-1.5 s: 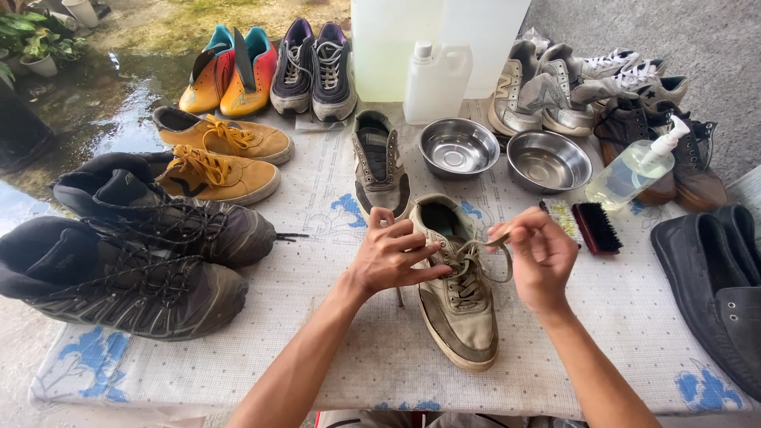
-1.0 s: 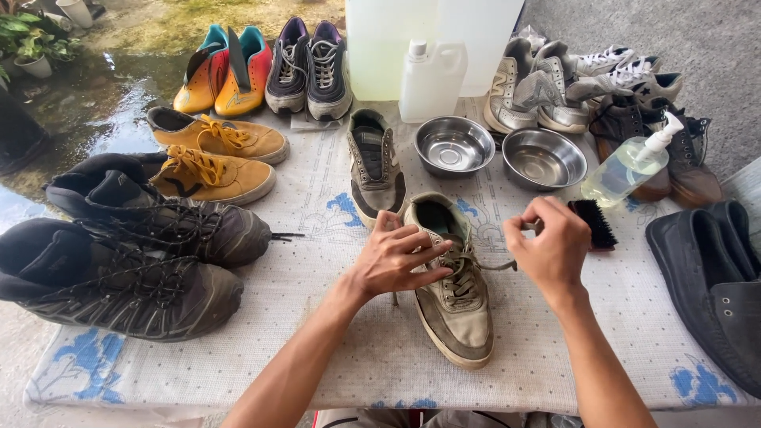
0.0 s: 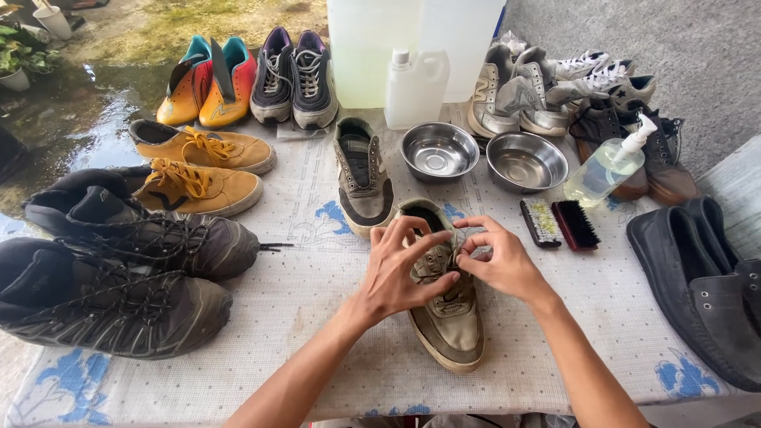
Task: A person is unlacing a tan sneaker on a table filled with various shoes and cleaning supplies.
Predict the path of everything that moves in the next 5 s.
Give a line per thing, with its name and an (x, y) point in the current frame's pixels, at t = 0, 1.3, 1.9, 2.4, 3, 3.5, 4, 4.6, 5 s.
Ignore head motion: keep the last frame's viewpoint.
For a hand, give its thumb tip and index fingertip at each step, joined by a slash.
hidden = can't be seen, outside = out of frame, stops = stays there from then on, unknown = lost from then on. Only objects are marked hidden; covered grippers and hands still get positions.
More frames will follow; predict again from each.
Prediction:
olive-brown shoelace: (452, 264) (455, 265) (457, 262) (455, 264) (458, 266) (472, 263) (451, 269) (459, 268) (467, 269)
right hand: (456, 262)/(465, 266) (480, 247)/(487, 257) (499, 237)/(497, 249) (457, 257)/(460, 261) (463, 255)/(460, 238) (488, 242)/(487, 242) (459, 257)/(449, 244) (481, 242)/(484, 248) (497, 248)/(502, 257)

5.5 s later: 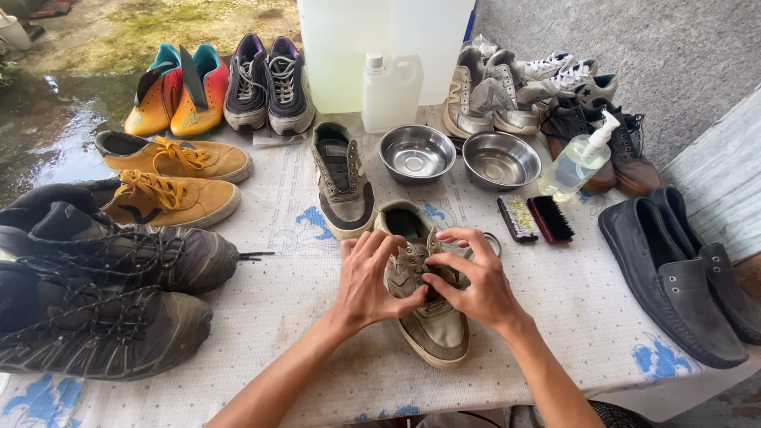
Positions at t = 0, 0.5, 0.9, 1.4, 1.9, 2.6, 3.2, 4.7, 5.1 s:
tan sneaker: (422, 284) (423, 281) (419, 281) (420, 279) (417, 277) (417, 270) stops
olive-brown shoelace: (432, 273) (435, 264) (424, 268) (428, 267) (423, 265) (423, 265) (424, 264) (434, 250) (422, 266)
left hand: (426, 291)/(407, 247) (432, 295)/(415, 240) (430, 295)/(415, 249) (426, 290)/(417, 243) (420, 285)/(416, 238) (414, 274)/(412, 234) stops
right hand: (425, 274)/(429, 262) (445, 246)/(447, 240) (421, 268)/(424, 264) (429, 265)/(430, 264) (429, 266)/(425, 259) (414, 250)/(419, 252) (420, 252)/(422, 255) (464, 214)/(466, 216) (415, 251)/(416, 249)

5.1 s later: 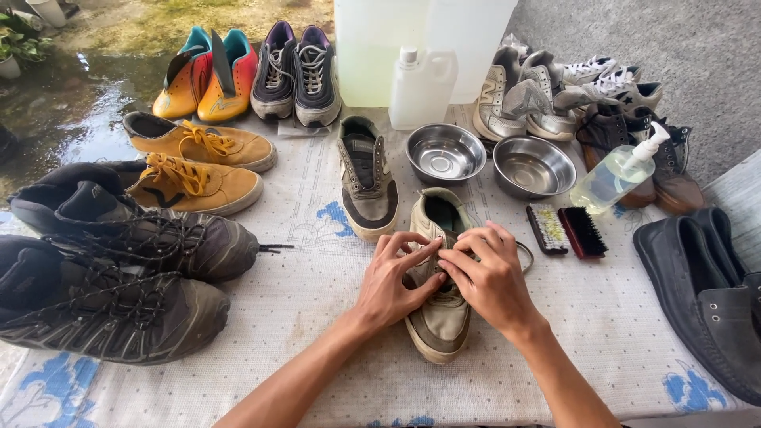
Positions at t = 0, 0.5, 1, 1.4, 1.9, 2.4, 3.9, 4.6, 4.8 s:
olive-brown shoelace: (447, 276) (455, 266) (461, 266) (446, 277) (450, 273) (461, 273) stops
left hand: (442, 279)/(440, 242) (440, 274)/(438, 238) (440, 274)/(437, 242) (438, 276)/(436, 243) (440, 270)/(436, 238) (435, 272)/(433, 238) (468, 291)/(473, 246) (468, 287)/(465, 258) (471, 284)/(468, 257)
right hand: (440, 259)/(442, 257) (463, 252)/(462, 255) (491, 232)/(492, 233) (440, 260)/(444, 256) (452, 256)/(452, 253) (482, 263)/(483, 259) (467, 261)/(471, 267) (476, 270)/(476, 271) (471, 265)/(473, 268)

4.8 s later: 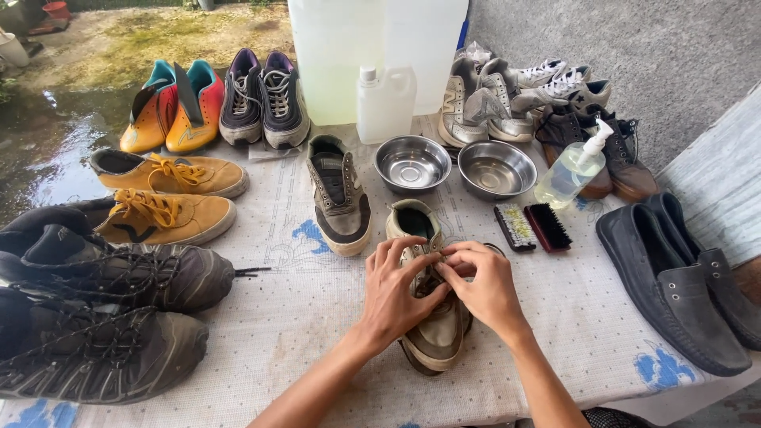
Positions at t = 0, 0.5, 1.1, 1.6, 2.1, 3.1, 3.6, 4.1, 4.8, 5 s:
olive-brown shoelace: (433, 273) (436, 276) (447, 276) (439, 282) (452, 275) (457, 272) (444, 281) (453, 282) (452, 276) (458, 282)
left hand: (441, 286)/(437, 262) (437, 285)/(437, 262) (436, 271)/(438, 257) (440, 284)/(438, 261) (445, 288)/(434, 259) stops
right hand: (441, 268)/(443, 271) (447, 273)/(454, 271) (470, 266)/(467, 267) (443, 268)/(441, 270) (489, 258)/(491, 259) (495, 248)/(502, 240) (446, 266)/(445, 267) (468, 252)/(467, 233) (478, 249)/(478, 252) (516, 237)/(511, 240)

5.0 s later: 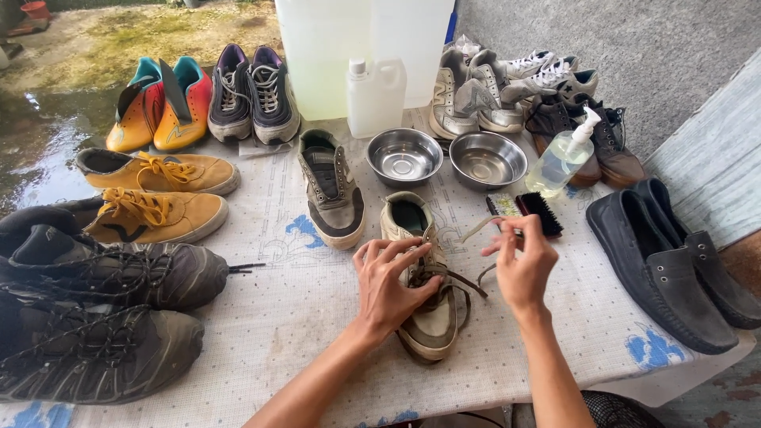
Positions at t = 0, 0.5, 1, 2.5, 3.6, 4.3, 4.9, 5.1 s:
olive-brown shoelace: (452, 271) (449, 267) (431, 280) (427, 273) (427, 276) (429, 274) stops
left hand: (437, 279)/(430, 248) (427, 285)/(426, 241) (411, 287)/(416, 240) (411, 273)/(404, 271) (437, 291)/(431, 249) (439, 287)/(432, 240) stops
right hand: (508, 224)/(503, 227) (478, 240)/(483, 239) (433, 270)/(437, 268) (466, 233)/(479, 240) (434, 274)/(442, 279) (443, 270)/(446, 278) (441, 267)/(446, 277) (455, 276)/(458, 287)

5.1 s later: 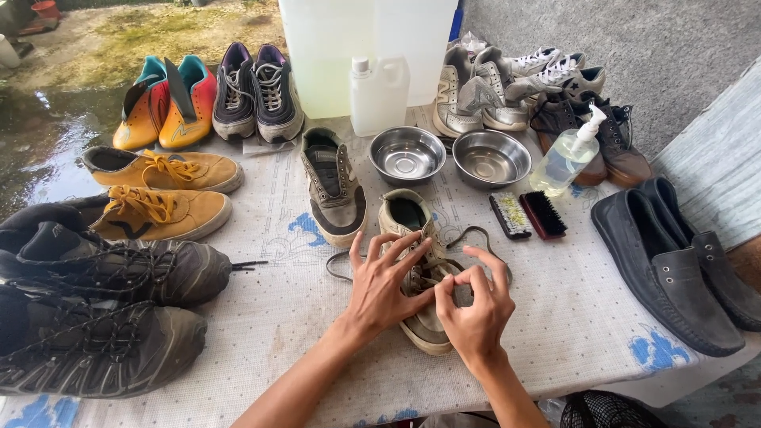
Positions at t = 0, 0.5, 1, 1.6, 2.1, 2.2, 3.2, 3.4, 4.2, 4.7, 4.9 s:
olive-brown shoelace: (435, 273) (433, 272) (433, 268) (444, 270) (449, 269) (451, 268) (440, 269) (437, 271) (452, 270) (440, 275) (429, 278)
left hand: (442, 288)/(432, 239) (441, 290)/(430, 238) (438, 289)/(430, 238) (444, 291)/(429, 239) (444, 291)/(430, 239) (444, 291)/(429, 240) (442, 289)/(431, 246) (442, 289)/(432, 246) (442, 291)/(430, 242) (425, 303)/(421, 250) (421, 301)/(424, 244)
right hand: (456, 276)/(459, 287) (444, 264)/(449, 269) (439, 268)/(444, 261) (474, 265)/(483, 245) (481, 260)/(483, 260) (506, 259)/(502, 268) (443, 268)/(449, 250) (442, 272)/(445, 264) (486, 263)/(484, 262) (442, 284)/(449, 287) (418, 277)/(427, 273)

